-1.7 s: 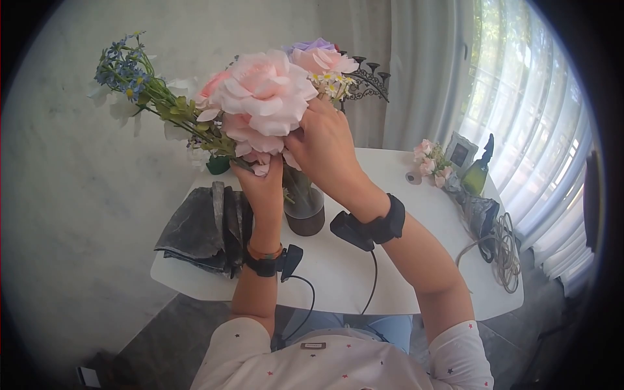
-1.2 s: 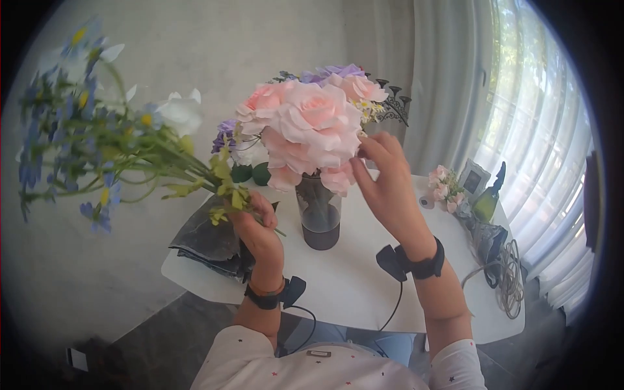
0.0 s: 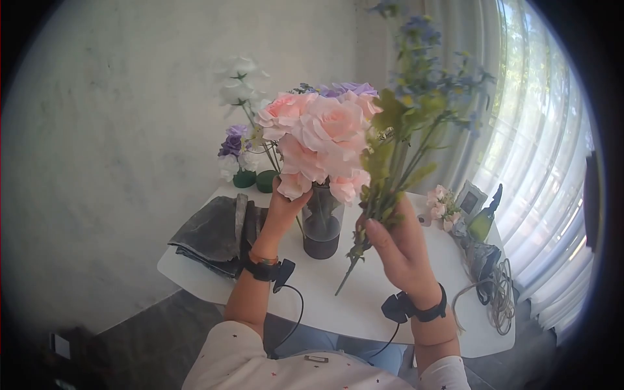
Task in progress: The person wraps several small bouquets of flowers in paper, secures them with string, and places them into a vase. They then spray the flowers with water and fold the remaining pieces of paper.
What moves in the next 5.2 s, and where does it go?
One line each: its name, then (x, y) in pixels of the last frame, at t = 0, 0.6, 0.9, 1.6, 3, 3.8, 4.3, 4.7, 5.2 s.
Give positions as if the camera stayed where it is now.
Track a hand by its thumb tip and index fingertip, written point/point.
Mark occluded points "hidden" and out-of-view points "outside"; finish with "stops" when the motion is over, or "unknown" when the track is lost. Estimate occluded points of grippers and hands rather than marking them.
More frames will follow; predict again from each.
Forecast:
blue daisy bunch: (414, 112) (434, 145) (432, 135) (459, 145) (425, 98) (351, 102) (376, 106) (386, 111) (350, 132)
white rose stem: (244, 97) (206, 135) (220, 108) (235, 105) (250, 88) (249, 90) stops
glass vase with flowers: (322, 224) (326, 242) (328, 240) (341, 243) stops
left hand: (309, 191)/(292, 176) (318, 211)/(296, 193) (315, 197)/(294, 173) (342, 211)/(320, 181) (322, 194)/(310, 167) (324, 196)/(312, 169) (324, 198)/(309, 172) (325, 198)/(312, 174) (323, 198)/(315, 176)
right hand: (371, 222)/(371, 187) (367, 195)/(369, 174) (373, 194)/(374, 169) (426, 182)/(420, 172) (370, 160)/(385, 143) (353, 172)/(365, 154) (365, 163)/(377, 157) (365, 172)/(376, 158) (355, 186)/(361, 173)

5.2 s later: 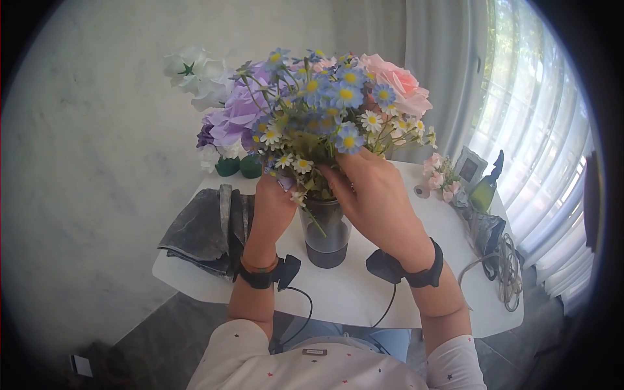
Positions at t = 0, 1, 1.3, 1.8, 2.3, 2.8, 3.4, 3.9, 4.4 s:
blue daisy bunch: (320, 105) (362, 108) (369, 109) (368, 107) (367, 110) (363, 110) (369, 110) (348, 144) (363, 137)
white rose stem: (203, 80) (203, 88) (209, 84) (203, 88) (184, 87) (190, 89) (182, 93) (184, 95) (208, 110)
left hand: (304, 184)/(291, 159) (303, 186)/(295, 163) (310, 196)/(295, 170) (312, 201)/(295, 176) (281, 197)/(276, 179) (321, 207)/(301, 187) (315, 194)/(292, 179) (314, 201)/(295, 185) (307, 258)/(303, 260)
right hand: (333, 171)/(339, 154) (357, 168)/(357, 147) (358, 167)/(359, 150) (357, 167)/(357, 152) (358, 169)/(357, 155) (357, 168)/(356, 155) (360, 172)/(362, 153) (360, 200)/(351, 173) (425, 192)/(427, 162)

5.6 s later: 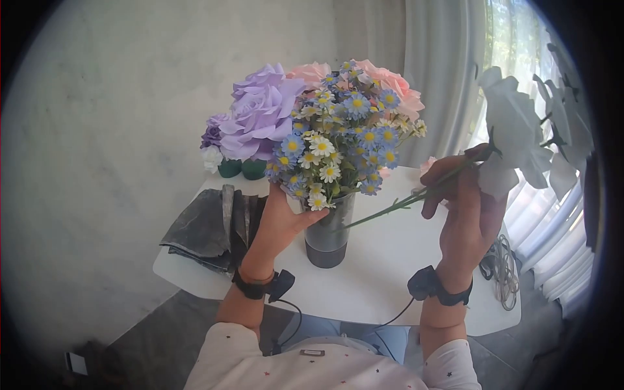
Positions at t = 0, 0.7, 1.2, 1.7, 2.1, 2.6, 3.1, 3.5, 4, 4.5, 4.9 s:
white rose stem: (512, 141) (528, 122) (528, 126) (433, 90) (401, 79) (378, 88) (378, 110) (362, 121) (364, 120) (348, 127) (334, 149)
left hand: (322, 210)/(296, 167) (331, 175)/(305, 149) (328, 179)/(304, 155) (326, 179)/(303, 154) (332, 177)/(308, 154) (331, 179)/(309, 156) (325, 176)/(300, 154) (328, 186)/(300, 156) (328, 190)/(299, 156) (309, 176)/(302, 153) (291, 175)/(301, 161)
right hand: (472, 166)/(467, 146) (484, 131)/(474, 118) (486, 129)/(476, 109) (394, 140)/(401, 113) (377, 142)/(394, 105) (367, 161)/(368, 132) (360, 181)/(352, 160) (361, 191)/(356, 174) (363, 194)/(360, 170) (359, 202)/(352, 177) (355, 210)/(341, 180)

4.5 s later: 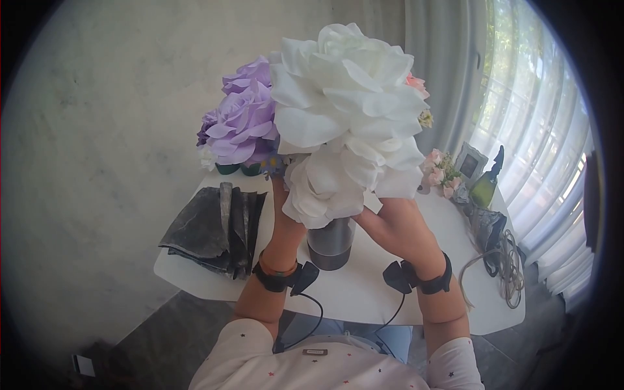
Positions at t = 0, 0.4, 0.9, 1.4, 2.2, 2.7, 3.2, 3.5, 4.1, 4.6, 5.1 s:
white rose stem: (346, 122) (332, 146) (335, 146) (328, 143) (374, 96) stops
paper-wrapped pink rose bouquet: (472, 208) (472, 208) (472, 208) (472, 208) (472, 208) (467, 195) (478, 175) (490, 152) (459, 129) (466, 141) (467, 133)
sheer beige ribbon: hidden hidden hidden (485, 274) (485, 274) (485, 274) (504, 223) (545, 188) (493, 141) (481, 157) (471, 179)
left hand: (306, 174)/(298, 150) (288, 173)/(299, 158) (275, 170)/(297, 152) (283, 195)/(280, 177) (347, 189)/(324, 157) (356, 165)/(332, 138) (371, 189)/(361, 169) (444, 183)/(446, 166) (456, 159)/(459, 154) (449, 152)/(457, 142) (457, 149)/(460, 151)
right hand: (359, 205)/(351, 178) (355, 212)/(338, 181) (363, 206)/(354, 177) (358, 207)/(355, 170) (398, 177)/(393, 155) (475, 206)/(476, 200) (482, 199)/(486, 191) (478, 157)/(492, 154) (478, 165)/(478, 141) (486, 173)/(486, 169) (485, 178)/(493, 172)

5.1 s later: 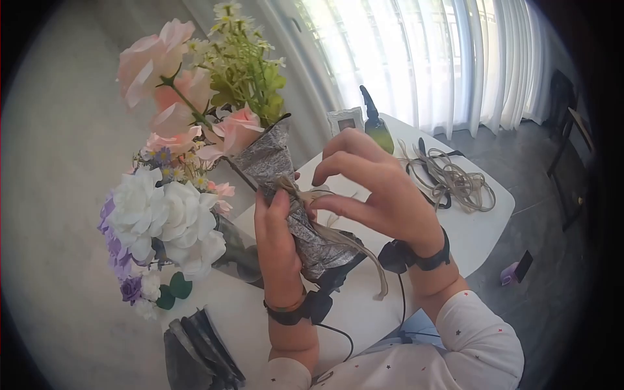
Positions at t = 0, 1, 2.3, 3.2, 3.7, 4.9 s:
paper-wrapped pink rose bouquet: (268, 161) (284, 179) (204, 268) (223, 279) (232, 326) (214, 338)
sheer beige ribbon: (312, 210) (314, 215) (259, 298) (226, 232) (305, 265) (287, 270)
left hand: (274, 186)/(287, 176) (291, 197)/(278, 170) (179, 297)/(163, 254) (187, 311)/(175, 267) (203, 339)/(196, 304) (195, 350)/(177, 320)
right hand: (325, 196)/(330, 177) (326, 220)/(324, 203) (345, 214)/(339, 191) (305, 214)/(290, 207) (344, 215)/(341, 214) (334, 226)/(329, 221)

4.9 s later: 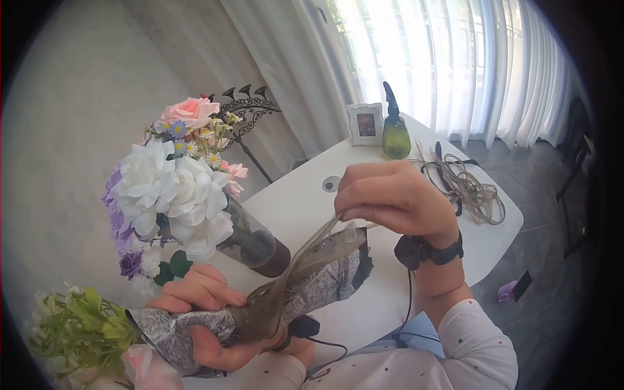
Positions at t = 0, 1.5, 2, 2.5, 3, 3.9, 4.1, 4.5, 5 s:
paper-wrapped pink rose bouquet: (219, 327) (205, 322) (210, 318) (209, 320) (206, 311) (217, 315) (207, 316) (220, 290) (237, 279)
sheer beige ribbon: (297, 258) (292, 227) (337, 258) (302, 282) (324, 242) (269, 266) (295, 236) (315, 255) (305, 252)
left hand: (195, 336)/(178, 301) (189, 329)/(177, 302) (198, 323)/(185, 293) (191, 325)/(181, 296) (166, 323)/(171, 301) (164, 350)/(165, 314) (157, 332)/(170, 303) (206, 288)/(222, 266) (245, 284)/(244, 258)
right hand: (353, 217)/(348, 212) (361, 108)/(349, 120) (418, 100)/(412, 104) (366, 224)/(337, 216) (335, 199)/(324, 192) (345, 137)/(325, 135) (359, 122)/(340, 131) (337, 205)/(318, 190) (322, 246)/(327, 239)

